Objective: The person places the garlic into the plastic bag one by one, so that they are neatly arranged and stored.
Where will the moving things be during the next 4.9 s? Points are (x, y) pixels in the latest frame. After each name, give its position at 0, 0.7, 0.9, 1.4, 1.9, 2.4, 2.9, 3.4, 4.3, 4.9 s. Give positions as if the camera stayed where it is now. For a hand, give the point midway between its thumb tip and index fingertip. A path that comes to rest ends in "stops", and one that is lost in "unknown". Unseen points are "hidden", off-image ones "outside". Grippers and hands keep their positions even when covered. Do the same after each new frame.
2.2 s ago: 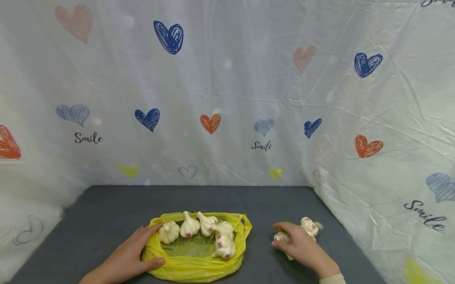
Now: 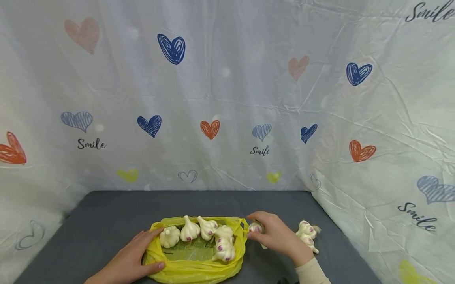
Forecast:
white garlic bulb: (256, 230) (238, 226) (230, 227) (220, 230) (214, 231) (208, 235) (204, 241) (205, 240) (203, 248) (203, 249)
right hand: (244, 228) (225, 224) (218, 225) (207, 229) (201, 230) (195, 234) (191, 241) stops

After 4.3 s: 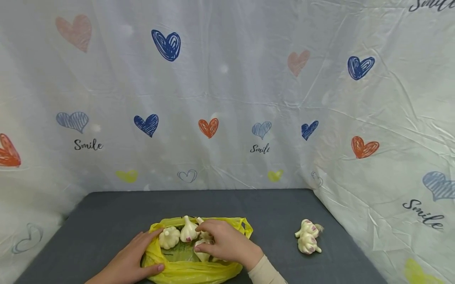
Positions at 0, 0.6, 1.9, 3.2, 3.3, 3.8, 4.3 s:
right hand: (192, 242) (191, 241) (228, 207) (282, 193) (284, 194) (290, 203) (292, 212)

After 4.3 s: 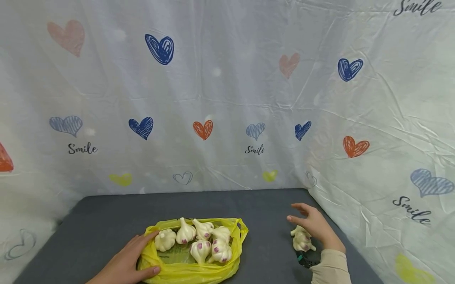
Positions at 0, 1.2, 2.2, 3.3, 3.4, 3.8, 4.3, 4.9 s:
white garlic bulb: (299, 231) (299, 225) (296, 222) (289, 212) (288, 212) (282, 208) (274, 206) (267, 205)
right hand: (287, 212) (292, 220) (289, 218) (282, 210) (281, 209) (275, 206) (266, 204) (258, 203)

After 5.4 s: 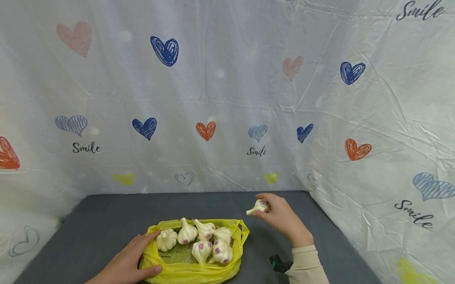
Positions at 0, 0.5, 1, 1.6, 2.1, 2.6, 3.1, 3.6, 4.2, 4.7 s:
white garlic bulb: (261, 207) (255, 207) (251, 209) (245, 211) (239, 215) (228, 223) (220, 227) (214, 231) (204, 238) (197, 240)
right hand: (251, 206) (246, 206) (240, 209) (236, 211) (229, 215) (218, 223) (210, 229) (204, 233) (194, 241) (187, 243)

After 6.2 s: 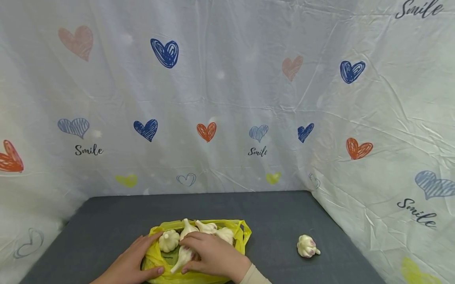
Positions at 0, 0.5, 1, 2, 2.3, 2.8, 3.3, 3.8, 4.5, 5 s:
right hand: (177, 259) (178, 260) (180, 256) (221, 221) (235, 213) (257, 204) (273, 205) (279, 212) (283, 221) (289, 225)

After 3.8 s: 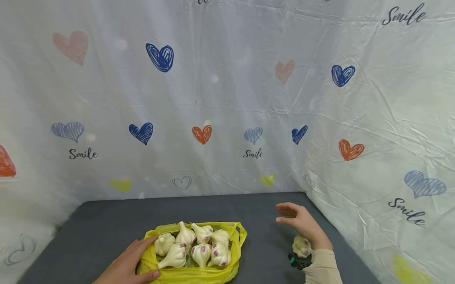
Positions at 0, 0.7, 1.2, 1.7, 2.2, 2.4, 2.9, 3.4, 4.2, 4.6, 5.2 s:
white garlic bulb: (301, 247) (301, 247) (301, 247) (301, 247) (302, 247) (301, 245) (297, 238) (291, 228) (280, 206) (273, 200) (264, 198)
right hand: (274, 213) (279, 222) (284, 226) (288, 233) (290, 236) (290, 234) (289, 231) (285, 221) (276, 201) (269, 195) (261, 194)

